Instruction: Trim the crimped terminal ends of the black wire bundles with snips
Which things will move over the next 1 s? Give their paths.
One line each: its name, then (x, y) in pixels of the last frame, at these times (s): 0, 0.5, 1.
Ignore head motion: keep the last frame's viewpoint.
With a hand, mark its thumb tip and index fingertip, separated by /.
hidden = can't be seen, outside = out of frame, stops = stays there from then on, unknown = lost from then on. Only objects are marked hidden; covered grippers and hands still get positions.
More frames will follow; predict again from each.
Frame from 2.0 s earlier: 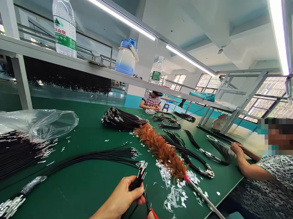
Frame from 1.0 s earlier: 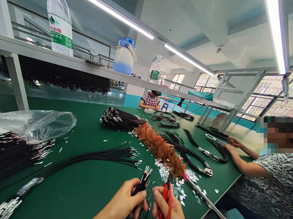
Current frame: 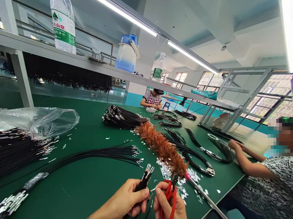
left hand: (153, 189)/(148, 198) (152, 191)/(149, 195) (147, 190)/(144, 198)

